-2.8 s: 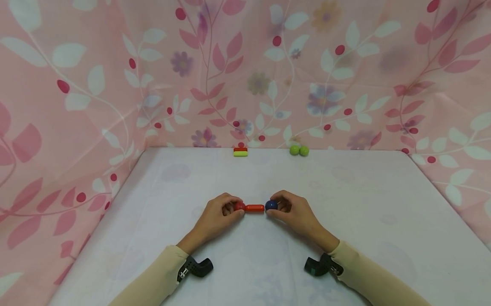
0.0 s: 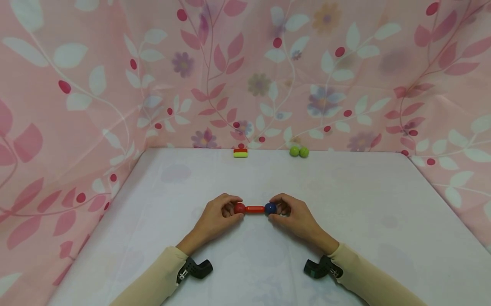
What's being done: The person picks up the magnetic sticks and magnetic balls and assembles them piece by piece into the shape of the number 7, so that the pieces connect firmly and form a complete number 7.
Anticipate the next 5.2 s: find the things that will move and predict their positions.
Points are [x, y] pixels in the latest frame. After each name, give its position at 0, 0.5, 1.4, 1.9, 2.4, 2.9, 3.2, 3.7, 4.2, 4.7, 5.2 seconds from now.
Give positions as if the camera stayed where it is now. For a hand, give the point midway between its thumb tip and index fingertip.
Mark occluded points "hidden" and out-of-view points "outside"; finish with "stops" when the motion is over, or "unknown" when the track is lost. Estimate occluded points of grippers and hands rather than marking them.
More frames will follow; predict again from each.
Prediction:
right hand: [268, 212] [269, 210] [269, 171] [257, 161] [249, 156] [243, 157] [241, 156] [242, 159] [243, 164] stops

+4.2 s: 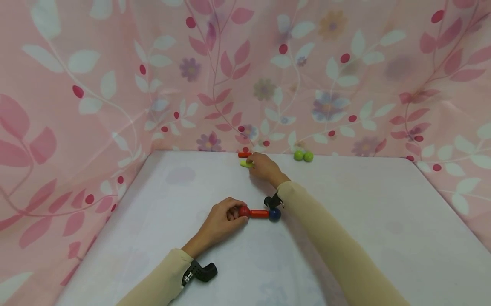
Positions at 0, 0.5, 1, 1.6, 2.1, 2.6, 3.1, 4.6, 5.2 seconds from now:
yellow-green magnetic stick: [246, 165] [245, 166] [248, 166] [251, 165] [254, 166] [257, 170] [262, 173] [273, 191] [275, 200]
right hand: [247, 168] [246, 168] [247, 166] [252, 165] [253, 165] [257, 168] [262, 172] [274, 190] [276, 199]

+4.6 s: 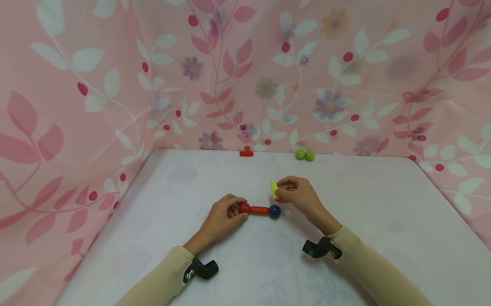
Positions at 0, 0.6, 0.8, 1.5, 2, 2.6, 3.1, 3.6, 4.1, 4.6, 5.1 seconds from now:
yellow-green magnetic stick: [275, 190] [276, 199] [277, 202] [276, 211] [276, 218] [275, 222] stops
right hand: [275, 189] [277, 198] [278, 201] [277, 211] [278, 217] [276, 222] [275, 223] [275, 223] [277, 222] [277, 221] [280, 219]

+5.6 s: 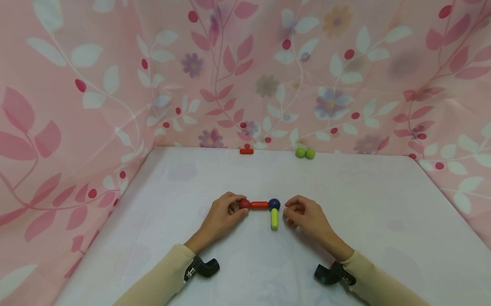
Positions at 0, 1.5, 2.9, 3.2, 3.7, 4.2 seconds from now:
right hand: [284, 211] [304, 177] [316, 149] [314, 150] [311, 153] [310, 157]

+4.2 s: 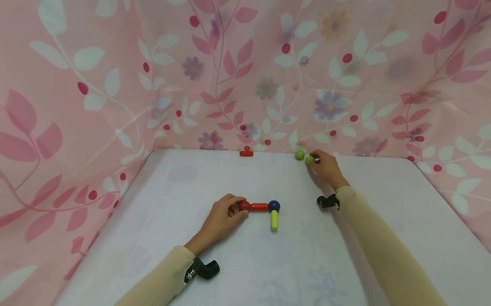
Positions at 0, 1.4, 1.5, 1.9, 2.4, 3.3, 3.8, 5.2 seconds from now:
green magnetic ball: [310, 161] [305, 164] [305, 165] [302, 168] [301, 173] [299, 182] [296, 191] [287, 214]
right hand: [309, 159] [306, 163] [305, 164] [302, 168] [300, 173] [298, 182] [295, 192] [286, 216]

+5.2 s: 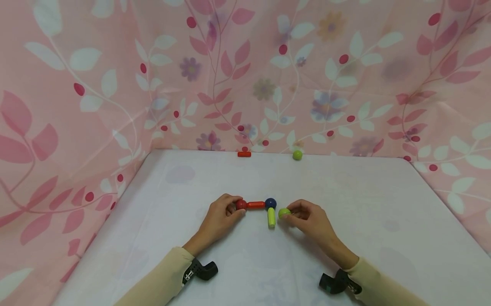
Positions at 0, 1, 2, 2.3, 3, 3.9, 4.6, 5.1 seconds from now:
green magnetic ball: [285, 214] [276, 228] [274, 233] stops
right hand: [283, 216] [276, 230] [272, 234] [272, 234] [272, 234] [274, 223] [271, 220] [271, 218]

